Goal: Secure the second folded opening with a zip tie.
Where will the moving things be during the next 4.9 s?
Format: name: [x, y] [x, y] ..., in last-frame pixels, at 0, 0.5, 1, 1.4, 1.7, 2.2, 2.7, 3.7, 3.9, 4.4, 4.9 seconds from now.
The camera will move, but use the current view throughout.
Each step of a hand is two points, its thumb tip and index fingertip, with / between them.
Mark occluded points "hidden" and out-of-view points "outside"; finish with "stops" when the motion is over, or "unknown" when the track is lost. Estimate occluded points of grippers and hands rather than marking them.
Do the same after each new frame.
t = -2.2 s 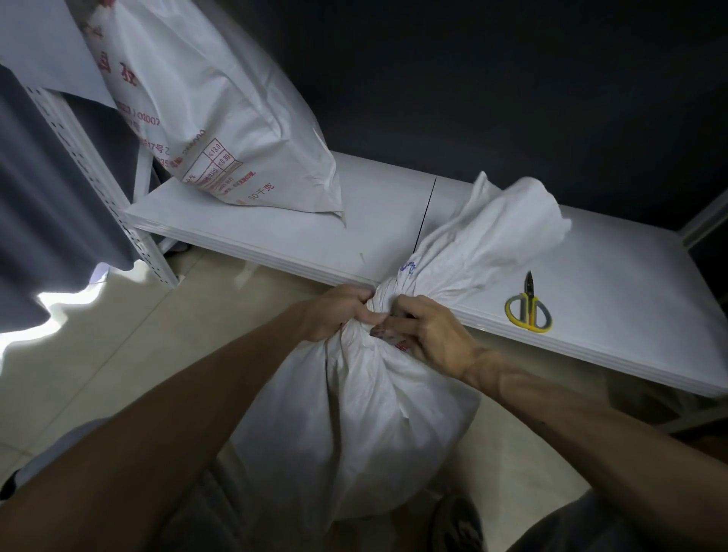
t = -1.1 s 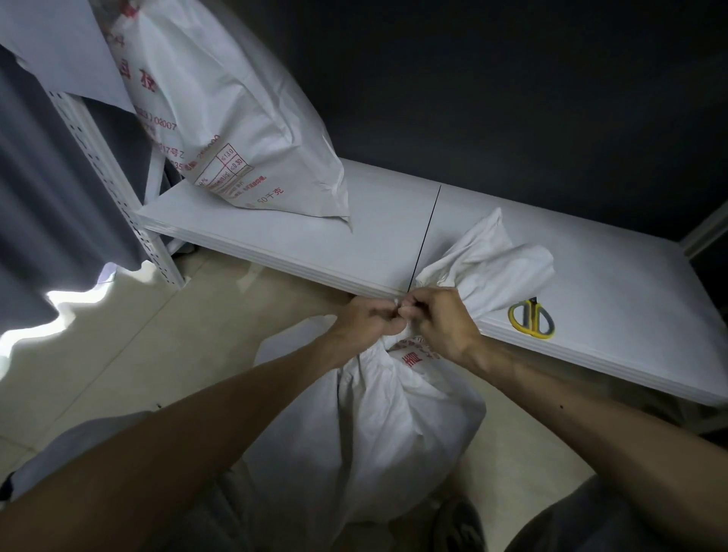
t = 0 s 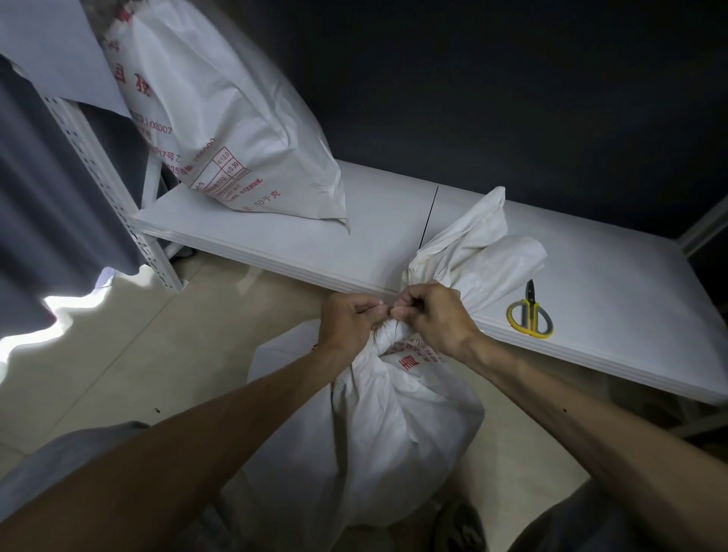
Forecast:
thin white zip tie: [389, 311] [389, 314] [390, 318] [391, 321] [392, 322] [392, 322] [392, 321] [388, 327] [390, 328] [392, 325] [386, 322]
left hand: [381, 310]/[379, 302] [380, 315]/[384, 309] [385, 319]/[392, 314] [384, 319]/[389, 313] [384, 322]/[393, 316] [384, 321]/[392, 319] [387, 324]/[394, 321] [388, 317]/[390, 321] [389, 320]/[392, 323] [386, 320]/[390, 325] [379, 314]/[384, 322]
right hand: [393, 310]/[397, 318] [389, 321]/[394, 328] [383, 326]/[390, 325] [392, 327]/[391, 326] [389, 328]/[390, 325] [391, 331]/[391, 328] [393, 330]/[395, 326] [388, 323]/[397, 327] stops

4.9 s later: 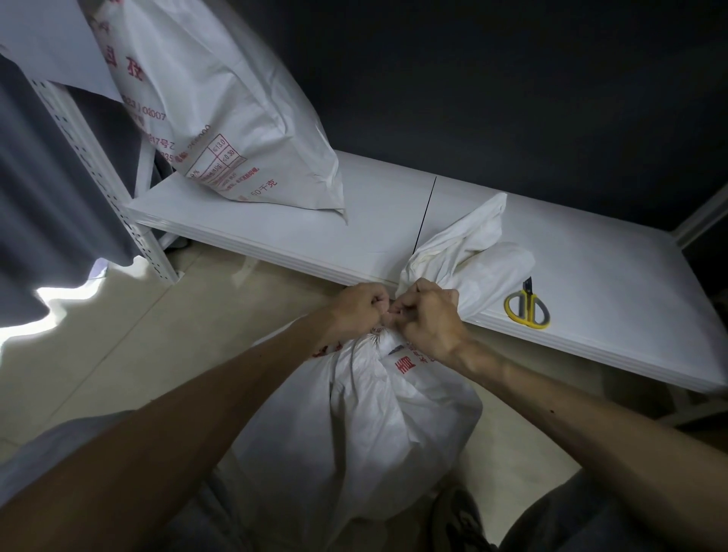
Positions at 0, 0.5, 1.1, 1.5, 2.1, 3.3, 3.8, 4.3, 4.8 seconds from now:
white woven bag with twisted neck: [366, 398] [364, 399] [365, 397] [363, 394] [363, 392] [356, 388] stops
thin white zip tie: [386, 312] [386, 307] [390, 310] [389, 306] [387, 306] [371, 291] [368, 288] [368, 299] [367, 303]
left hand: [379, 304]/[384, 312] [372, 293]/[378, 298] [385, 306]/[377, 316] [382, 293]/[374, 304] [378, 288]/[375, 301] [362, 288]/[358, 300] [360, 283]/[357, 300] [364, 292]/[356, 304] [367, 294]/[357, 297]
right hand: [384, 313]/[385, 312] [389, 313]/[389, 320] [391, 311]/[395, 323] [391, 307]/[394, 318] [384, 311]/[390, 303] [371, 290]/[374, 296] [368, 288]/[382, 289] [372, 298]/[370, 299] [367, 306]/[371, 298]

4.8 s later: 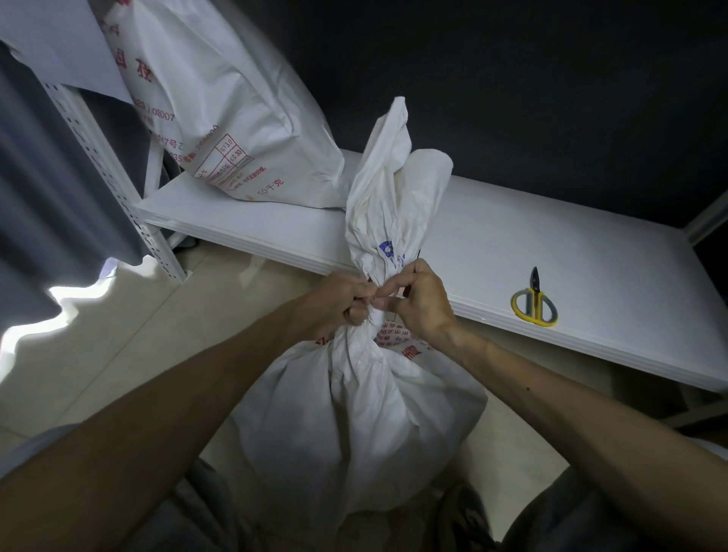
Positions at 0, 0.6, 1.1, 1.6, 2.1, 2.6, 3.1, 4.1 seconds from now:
thin white zip tie: [373, 300] [380, 303] [379, 290] [370, 285] hidden hidden hidden [373, 295]
left hand: [374, 292]/[363, 295] [373, 302]/[364, 293] [368, 293]/[361, 288] [368, 290]/[357, 305] [364, 293]/[356, 307] [361, 285]/[354, 298] [359, 288]/[355, 302] [365, 289]/[364, 301]
right hand: [373, 304]/[378, 295] [382, 307]/[386, 306] [378, 292]/[399, 279] [376, 290]/[374, 304] [377, 287]/[379, 300] [371, 281]/[379, 296] [373, 292]/[379, 302] [377, 298]/[380, 246]

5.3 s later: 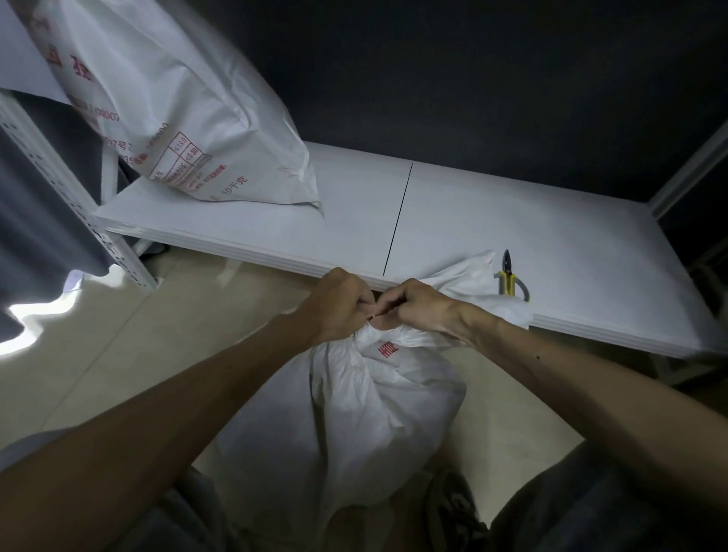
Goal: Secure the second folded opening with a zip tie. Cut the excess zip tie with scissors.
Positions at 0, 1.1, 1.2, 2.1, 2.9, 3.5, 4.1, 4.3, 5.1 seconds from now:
white woven bag with twisted neck: [347, 404] [364, 394] [369, 392] [410, 374] [419, 363] [421, 369] [394, 382] stops
yellow-handled scissors: [508, 281] [508, 281] [508, 281] [508, 281] [508, 279] [501, 265] [484, 272] [490, 262] [475, 291]
thin white zip tie: [373, 314] [392, 294] [396, 292] [455, 270] [467, 275] [456, 265] [428, 276] [428, 266] [430, 273]
left hand: [364, 301]/[354, 315] [392, 355]/[387, 324] [397, 339]/[388, 316] [455, 293]/[453, 292] [468, 296]/[463, 292] [453, 297]/[455, 286] [427, 310]/[425, 297] [424, 303]/[425, 289] [426, 307]/[411, 284]
right hand: [374, 323]/[368, 316] [383, 319]/[387, 321] [386, 317]/[389, 320] [491, 287]/[483, 284] [511, 281]/[522, 279] [499, 266]/[506, 280] [482, 282]/[490, 298] [475, 267]/[487, 287] [460, 296]/[481, 304]

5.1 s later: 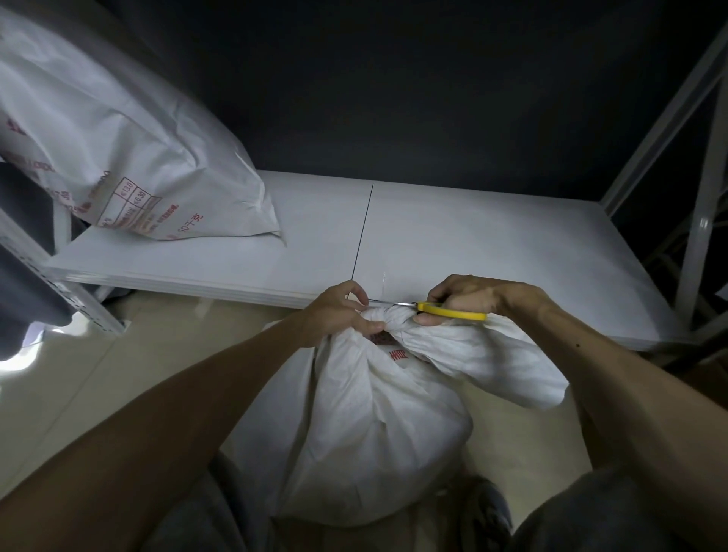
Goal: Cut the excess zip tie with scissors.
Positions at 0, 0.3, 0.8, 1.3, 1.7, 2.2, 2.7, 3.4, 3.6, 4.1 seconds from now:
yellow-handled scissors: [430, 308] [429, 309] [428, 311] [428, 311] [427, 311] [426, 310] [440, 284] [465, 276] [468, 282] [465, 283]
thin white zip tie: [383, 295] [383, 296] [384, 297] [384, 296] [383, 297] [383, 301] [382, 302] [397, 333] [402, 340] [403, 333]
left hand: [382, 330]/[367, 308] [384, 333]/[370, 310] [381, 334]/[370, 311] [385, 335]/[370, 312] [384, 333]/[370, 312] [383, 333]/[366, 311] [383, 324]/[375, 309] [402, 351]/[403, 340] [402, 358]/[405, 350] [405, 348]/[407, 340]
right hand: [412, 317]/[435, 322] [413, 320]/[434, 324] [414, 326]/[431, 324] [411, 326]/[431, 326] [412, 326]/[432, 328] [415, 328]/[436, 326] [421, 294]/[448, 306] [462, 275]/[475, 293] [466, 284]/[474, 299] [466, 288]/[474, 293]

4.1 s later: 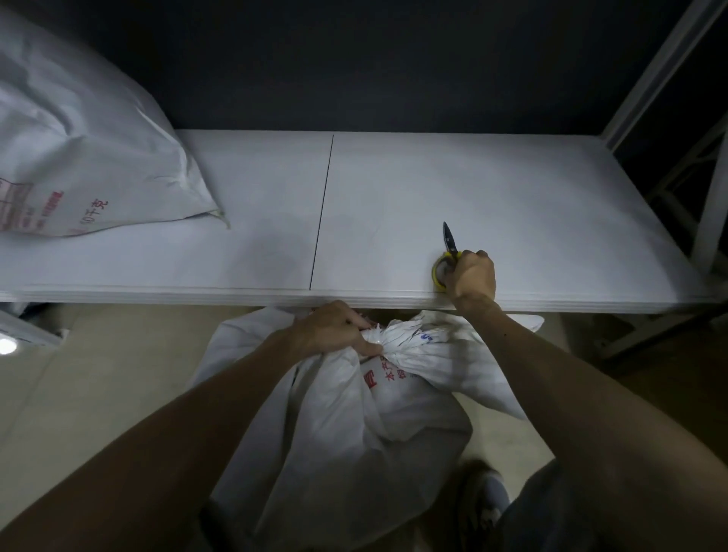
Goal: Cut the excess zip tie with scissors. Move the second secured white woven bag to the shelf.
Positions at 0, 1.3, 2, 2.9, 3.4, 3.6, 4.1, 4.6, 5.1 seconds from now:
white woven bag with twisted neck: [347, 427] outside [123, 515] [87, 238] [175, 163] [174, 117] [239, 127] [254, 125] [263, 97]
thin white zip tie: [379, 332] hidden outside hidden hidden hidden hidden hidden hidden
left hand: [382, 353]/[385, 338] [161, 288]/[135, 321] outside outside outside outside [180, 158]/[118, 103] [201, 157]/[137, 116] [210, 189]/[174, 105]
right hand: [452, 262]/[462, 266] [164, 365]/[261, 220] [18, 105]/[191, 73] outside outside outside outside [299, 131]/[342, 36] [360, 78]/[376, 62]

